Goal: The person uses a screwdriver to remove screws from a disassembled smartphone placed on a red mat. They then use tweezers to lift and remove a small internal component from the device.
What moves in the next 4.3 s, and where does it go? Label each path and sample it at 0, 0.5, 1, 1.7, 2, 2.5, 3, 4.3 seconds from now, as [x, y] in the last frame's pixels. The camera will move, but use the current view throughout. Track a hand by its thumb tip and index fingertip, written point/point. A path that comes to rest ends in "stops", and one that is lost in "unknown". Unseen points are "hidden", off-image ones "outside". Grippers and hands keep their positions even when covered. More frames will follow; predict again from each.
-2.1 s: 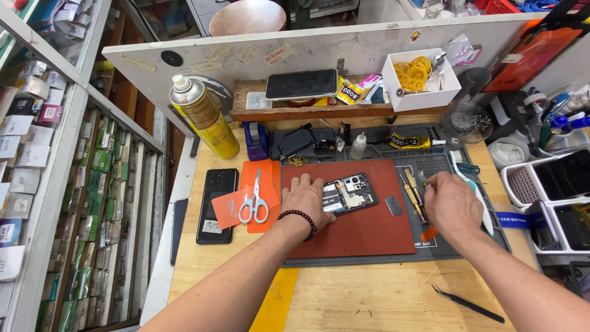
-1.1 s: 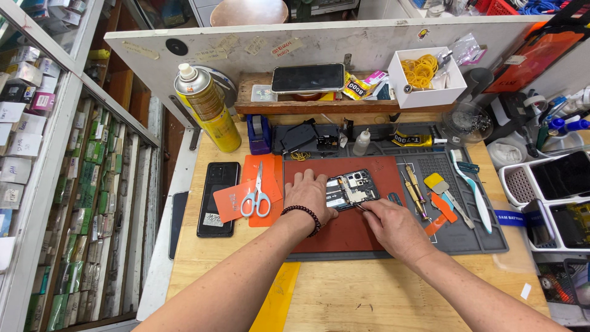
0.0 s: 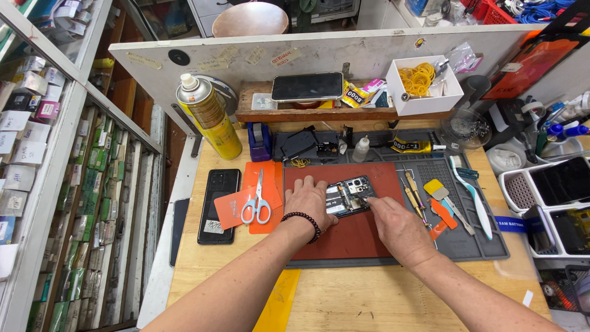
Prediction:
silver curved tweezers: [368, 203] [385, 200] [381, 228] [383, 226] [382, 228] [385, 226] [399, 233] [383, 201]
small film with yellow tape: [352, 196] [365, 184] [349, 201] [355, 199] [352, 197] [336, 182] hidden hidden
left hand: [335, 224]/[324, 190] [337, 222]/[323, 180] [330, 191]/[330, 193] [345, 189]/[342, 188] [342, 182]/[342, 185] [320, 169]/[324, 173] [286, 145]/[289, 143] [342, 218]/[326, 189]
right hand: [374, 211]/[373, 202] [385, 198]/[377, 197] [373, 210]/[364, 210] [376, 211]/[367, 210] [373, 211]/[366, 212] [378, 207]/[369, 209] [392, 213]/[384, 215] [383, 202]/[377, 204]

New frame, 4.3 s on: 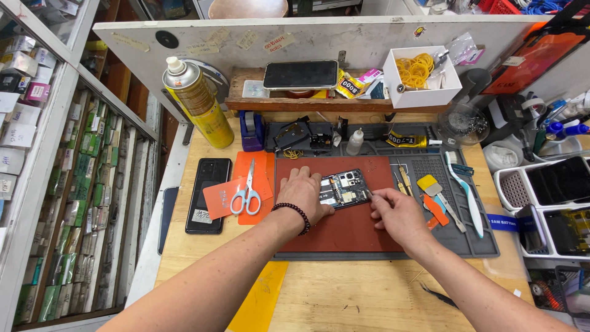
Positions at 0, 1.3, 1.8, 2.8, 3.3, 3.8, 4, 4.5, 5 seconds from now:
silver curved tweezers: [374, 196] [379, 199] [378, 198] [378, 199] [378, 199] [407, 177] [413, 178] hidden hidden
right hand: [374, 197]/[369, 199] [381, 194]/[376, 193] [380, 193]/[375, 193] [381, 193]/[375, 194] [381, 193]/[375, 193] [405, 178]/[406, 177] [408, 183]/[414, 183] [403, 186]/[411, 190] [411, 171]/[401, 168]

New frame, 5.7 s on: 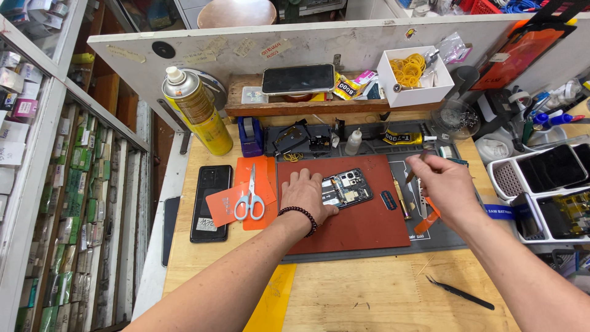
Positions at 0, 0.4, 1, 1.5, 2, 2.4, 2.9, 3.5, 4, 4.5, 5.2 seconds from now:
gold screwdriver with dark cap: [411, 174] [407, 158] [409, 171] hidden hidden hidden hidden hidden hidden hidden hidden
gold screwdriver: [401, 197] [401, 197] [401, 197] [429, 177] [477, 177] [461, 197] [446, 193] [386, 184] [374, 172] hidden hidden
right hand: [413, 162]/[408, 164] [396, 167]/[398, 160] [401, 185]/[412, 182] [401, 191]/[400, 175] [414, 174]/[408, 168] [406, 179]/[401, 172] [406, 170]/[394, 175] [379, 173]/[387, 159] [378, 174]/[383, 168] [366, 177]/[377, 182] [360, 168]/[355, 162]

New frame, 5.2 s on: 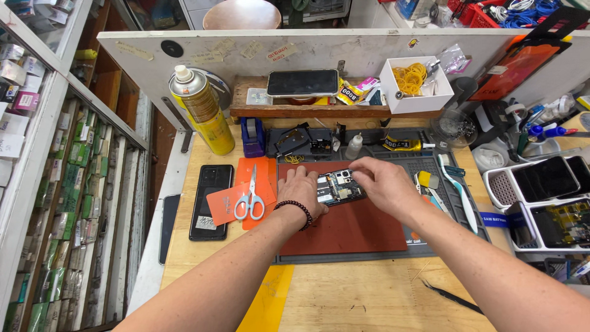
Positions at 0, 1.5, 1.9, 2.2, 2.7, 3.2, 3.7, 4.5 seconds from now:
gold screwdriver: hidden [395, 172] [392, 185] [395, 187] [391, 184] [391, 189] [386, 192] [393, 186]
left hand: [326, 213]/[316, 180] [324, 212]/[316, 170] [337, 209]/[330, 184] [352, 201]/[346, 188] [338, 204]/[321, 181] [338, 206]/[320, 184] [337, 207]/[319, 184] [363, 199]/[353, 188]
right hand: [360, 173]/[356, 167] [372, 186]/[371, 180] [387, 183]/[384, 172] [387, 185]/[383, 175] [383, 183]/[378, 171] [381, 186]/[381, 176] [381, 187]/[382, 176] [394, 179]/[394, 174]

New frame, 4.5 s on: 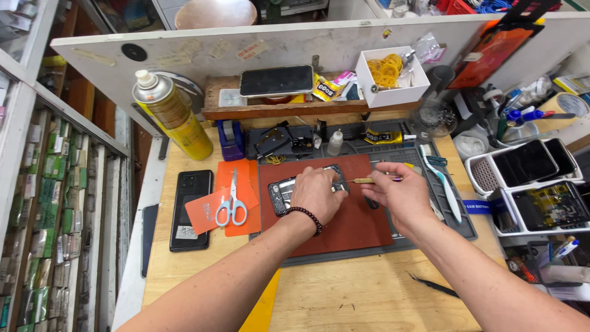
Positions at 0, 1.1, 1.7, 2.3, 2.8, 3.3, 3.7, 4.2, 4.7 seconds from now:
silver curved tweezers: hidden [396, 184] [401, 177] [408, 167] [351, 192] [344, 195] stops
gold screwdriver: [373, 180] [422, 178] [392, 189] stops
left hand: [346, 195]/[336, 184] [348, 164]/[348, 156] [300, 191]/[293, 175] [307, 206]/[296, 177] stops
right hand: [376, 172]/[376, 167] [413, 182]/[409, 177] [397, 179]/[404, 175] [407, 170]/[415, 171] [353, 196]/[351, 197] [345, 199]/[347, 198] [344, 198]/[346, 201] [346, 196]/[348, 196] [344, 198]/[347, 202]

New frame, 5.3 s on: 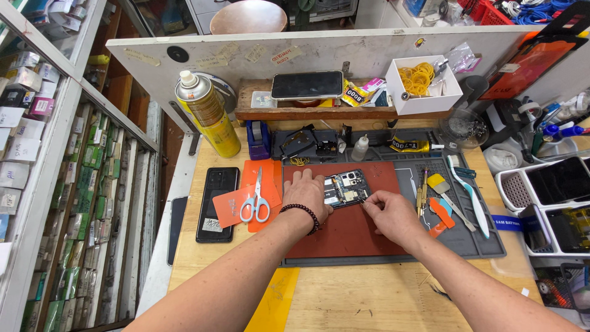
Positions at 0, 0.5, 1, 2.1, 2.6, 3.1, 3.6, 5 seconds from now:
black plastic motherboard cover: [361, 185] [360, 185] [363, 186] [371, 188] [392, 185] stops
right hand: [364, 204]/[367, 210] [365, 206]/[371, 206] [373, 201]/[379, 202] [375, 199]/[378, 179] [387, 198]/[402, 185] [386, 190]/[391, 195] [372, 207]/[373, 220] [374, 206]/[375, 220]

